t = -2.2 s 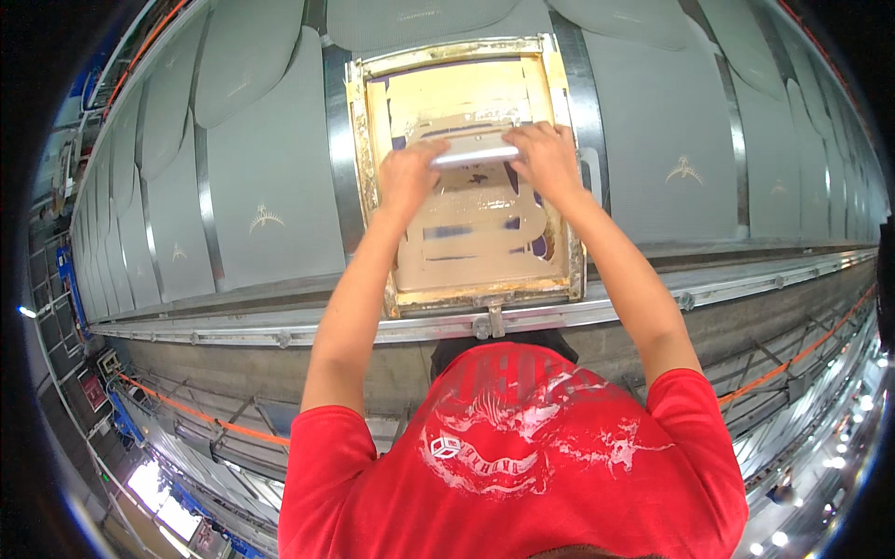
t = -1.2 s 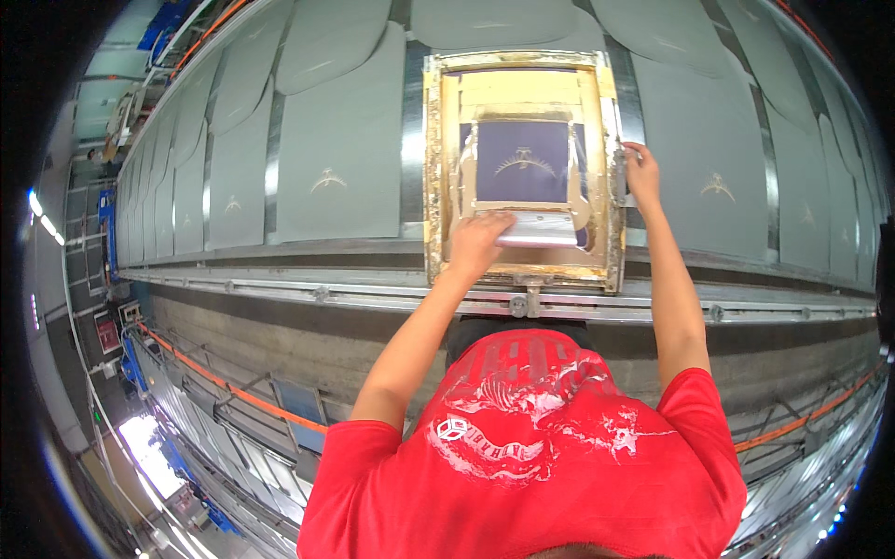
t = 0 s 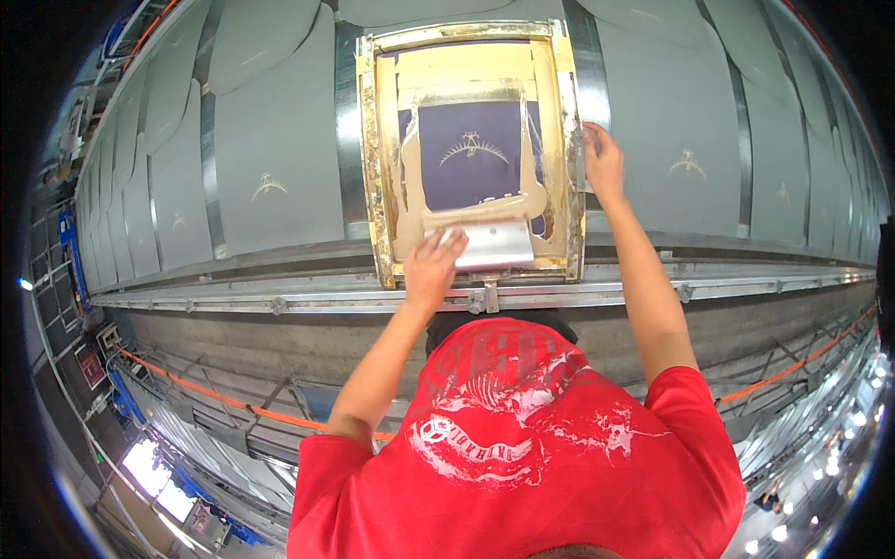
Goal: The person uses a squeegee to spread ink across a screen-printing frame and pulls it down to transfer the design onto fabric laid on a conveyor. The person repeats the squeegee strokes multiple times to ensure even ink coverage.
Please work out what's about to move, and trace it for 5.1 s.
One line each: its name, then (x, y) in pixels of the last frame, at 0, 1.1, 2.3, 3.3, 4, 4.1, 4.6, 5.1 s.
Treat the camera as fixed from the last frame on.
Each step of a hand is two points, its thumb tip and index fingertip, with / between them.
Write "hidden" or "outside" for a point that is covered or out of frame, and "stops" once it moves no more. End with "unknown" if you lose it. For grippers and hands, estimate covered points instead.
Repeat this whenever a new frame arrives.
silver metal squeegee: (487, 245) (480, 109) (489, 219) (325, 240) (310, 238) (302, 200) (303, 214) (295, 154)
yellow screen-printing frame: (473, 157) (473, 151) (473, 151) (302, 176) (295, 180) stops
left hand: (447, 260)/(464, 237) (435, 126)/(452, 106) (448, 228)/(462, 207) (305, 262)/(307, 239) (288, 254)/(291, 235) (279, 220)/(284, 199) (281, 224)/(288, 206) (273, 171)/(281, 152)
right hand: (584, 132)/(587, 125) (518, 126)/(513, 103) (520, 231)/(521, 205) (395, 131)/(402, 128) (369, 150)/(383, 133) (332, 159)/(346, 132) (330, 220)/(319, 198) (321, 158)/(313, 141)

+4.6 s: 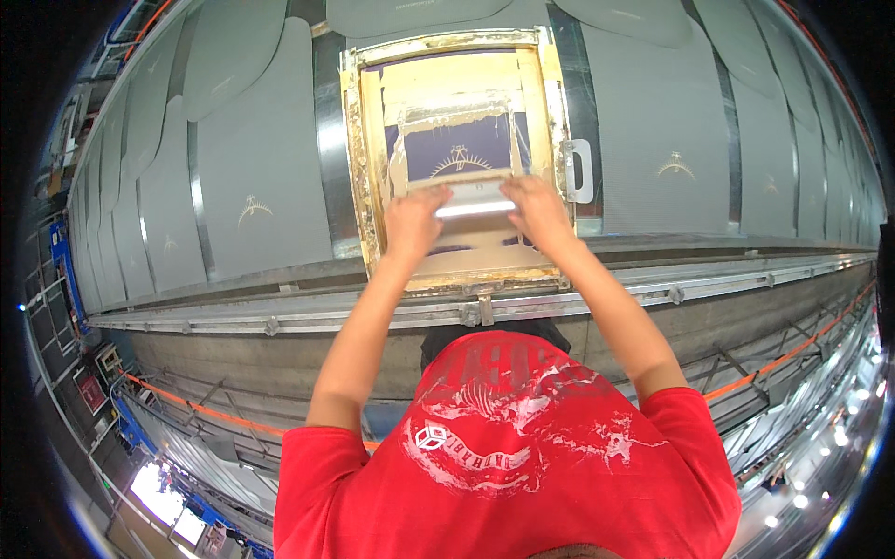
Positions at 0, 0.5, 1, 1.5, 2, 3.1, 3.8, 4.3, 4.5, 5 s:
silver metal squeegee: (474, 203) (468, 131) (470, 187) (471, 149) (476, 230) (324, 281) (296, 156) (305, 214) (299, 149) (310, 243)
yellow screen-printing frame: (461, 162) (461, 162) (461, 162) (461, 162) (461, 162) (314, 190) (305, 188) stops
left hand: (434, 213)/(449, 191) (427, 147)/(442, 126) (428, 201)/(442, 180) (431, 165)/(443, 145) (441, 248)/(451, 225) (304, 298)/(305, 278) (274, 180)/(281, 160) (281, 226)/(287, 209) (275, 170)/(281, 152) (287, 247)/(292, 231)
right hand: (513, 212)/(504, 186) (506, 142)/(499, 120) (510, 198)/(503, 174) (508, 163)/(503, 141) (577, 144)/(586, 132) (395, 149)/(398, 143) (320, 164)/(318, 145) (334, 221)/(324, 200) (327, 158)/(321, 139) (339, 247)/(328, 226)

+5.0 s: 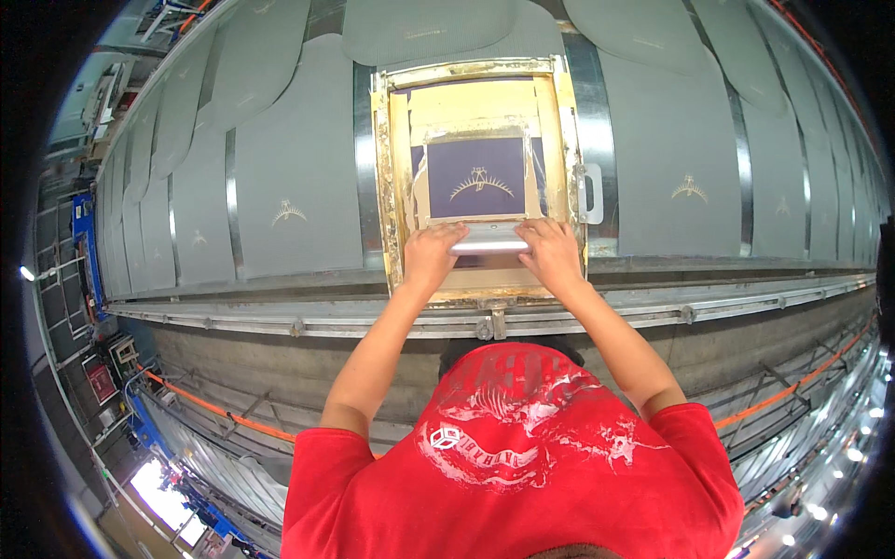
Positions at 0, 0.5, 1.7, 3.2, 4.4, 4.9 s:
silver metal squeegee: (489, 240) (492, 173) (362, 261) (347, 238) (344, 167) (351, 260)
yellow screen-printing frame: (480, 180) (480, 180) (349, 192) (341, 199) stops
left hand: (453, 242)/(466, 225) (452, 184)/(465, 166) (339, 277)/(344, 256) (321, 246)/(330, 228) (320, 181)/(328, 164) (327, 271)/(334, 254)
right hand: (525, 248)/(518, 225) (526, 186)/(522, 167) (439, 158)/(440, 156) (375, 247)/(366, 223) (372, 172)/(368, 156) (404, 228)/(417, 207)

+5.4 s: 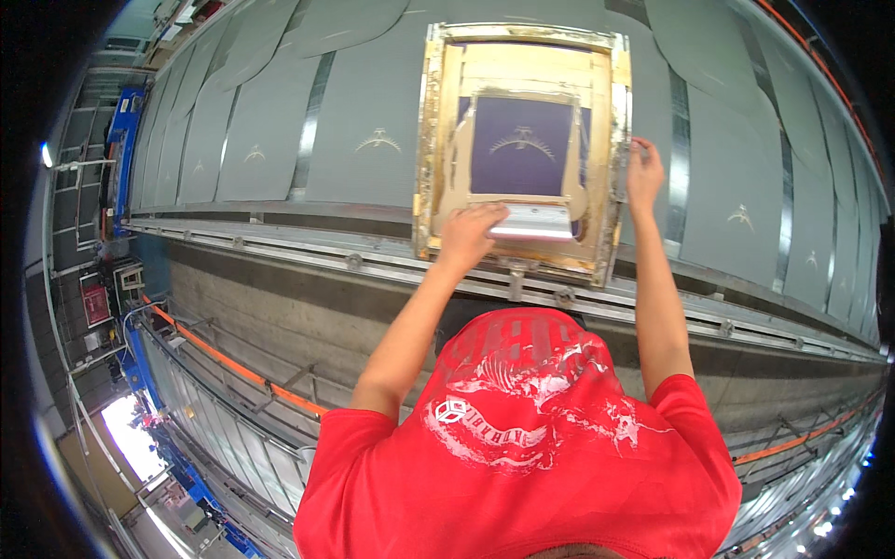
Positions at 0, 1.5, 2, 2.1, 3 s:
silver metal squeegee: (526, 222) (409, 133) (405, 132) (409, 117) (415, 108)
yellow screen-printing frame: (522, 148) (400, 147) stops
left hand: (487, 235)/(504, 212) (376, 143)/(391, 125) (375, 146)/(388, 130) (380, 128)/(392, 113) (384, 117)/(397, 104)
right hand: (634, 142)/(634, 141) (434, 147)/(434, 127) (436, 146)/(431, 126) (439, 129)/(435, 111) (440, 120)/(442, 106)

